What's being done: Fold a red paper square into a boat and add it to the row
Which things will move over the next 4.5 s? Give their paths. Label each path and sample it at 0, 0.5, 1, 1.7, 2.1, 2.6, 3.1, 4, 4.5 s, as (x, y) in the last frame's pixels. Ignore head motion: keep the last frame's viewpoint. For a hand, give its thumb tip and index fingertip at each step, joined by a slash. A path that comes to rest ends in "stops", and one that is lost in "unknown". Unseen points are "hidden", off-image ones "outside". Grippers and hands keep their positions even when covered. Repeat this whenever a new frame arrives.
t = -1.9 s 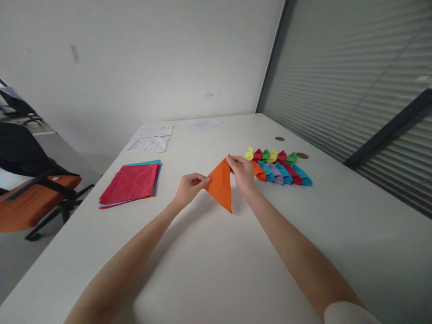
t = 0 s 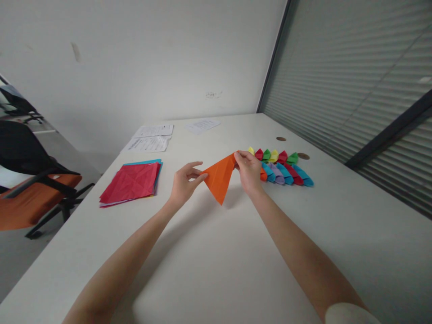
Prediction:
orange folded paper: (220, 178) (217, 178) (218, 177) (217, 189) (217, 192) (217, 191) (215, 196) (218, 176) (219, 176)
left hand: (208, 175)/(204, 168) (205, 173)/(201, 172) (204, 171)/(203, 171) (213, 175)/(213, 175) (211, 174)/(213, 177) (211, 174)/(214, 177) (213, 174)/(214, 178) (208, 171)/(205, 169) (208, 171)/(204, 172)
right hand: (235, 153)/(234, 155) (234, 154)/(234, 156) (235, 153)/(236, 155) (225, 158)/(225, 160) (222, 160)/(224, 161) (222, 161)/(223, 162) (218, 163)/(219, 165) (233, 154)/(233, 160) (234, 154)/(234, 160)

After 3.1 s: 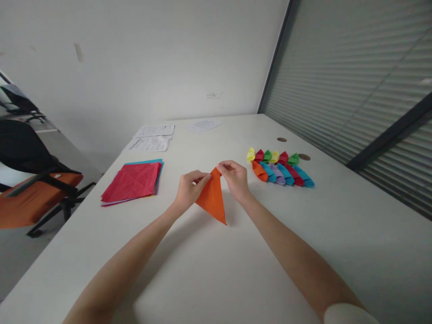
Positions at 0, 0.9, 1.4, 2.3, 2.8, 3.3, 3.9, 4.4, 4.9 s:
orange folded paper: (213, 197) (217, 177) (218, 177) (213, 173) (216, 167) (212, 169) (218, 176) (212, 175) (215, 174)
left hand: (212, 176)/(213, 180) (207, 172)/(204, 171) (206, 172)/(203, 173) (203, 170)/(196, 169) (205, 180)/(202, 176) (202, 177)/(199, 176) (207, 179)/(201, 177) (203, 171)/(197, 168) (203, 170)/(199, 171)
right hand: (216, 165)/(218, 166) (231, 156)/(231, 162) (233, 156)/(233, 161) (215, 166)/(219, 161) (218, 168)/(221, 161) (218, 169)/(217, 167) (223, 159)/(223, 160) (221, 160)/(224, 160) (226, 158)/(227, 159)

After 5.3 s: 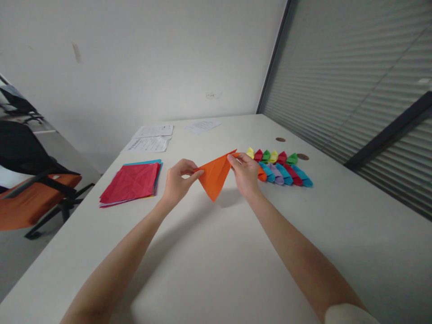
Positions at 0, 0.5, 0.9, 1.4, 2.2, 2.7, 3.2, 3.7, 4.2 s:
left hand: (204, 172)/(197, 168) (209, 182)/(203, 179) (205, 180)/(200, 182) (207, 188)/(204, 190) (207, 176)/(201, 177) (206, 175)/(197, 161) (209, 172)/(207, 174) (204, 169)/(206, 171) (202, 169)/(204, 170)

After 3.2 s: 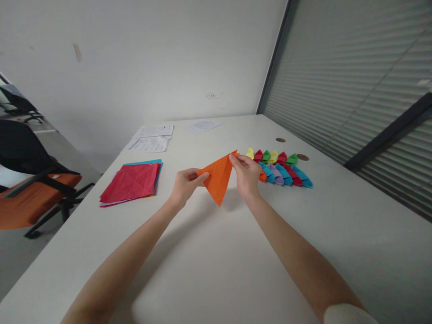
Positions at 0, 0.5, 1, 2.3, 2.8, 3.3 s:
orange folded paper: (218, 177) (213, 176) (211, 175) (210, 181) stops
left hand: (209, 173)/(207, 175) (204, 169)/(206, 171) (203, 169)/(204, 170) (205, 168)/(206, 170) (202, 169)/(205, 171) (200, 169)/(203, 171)

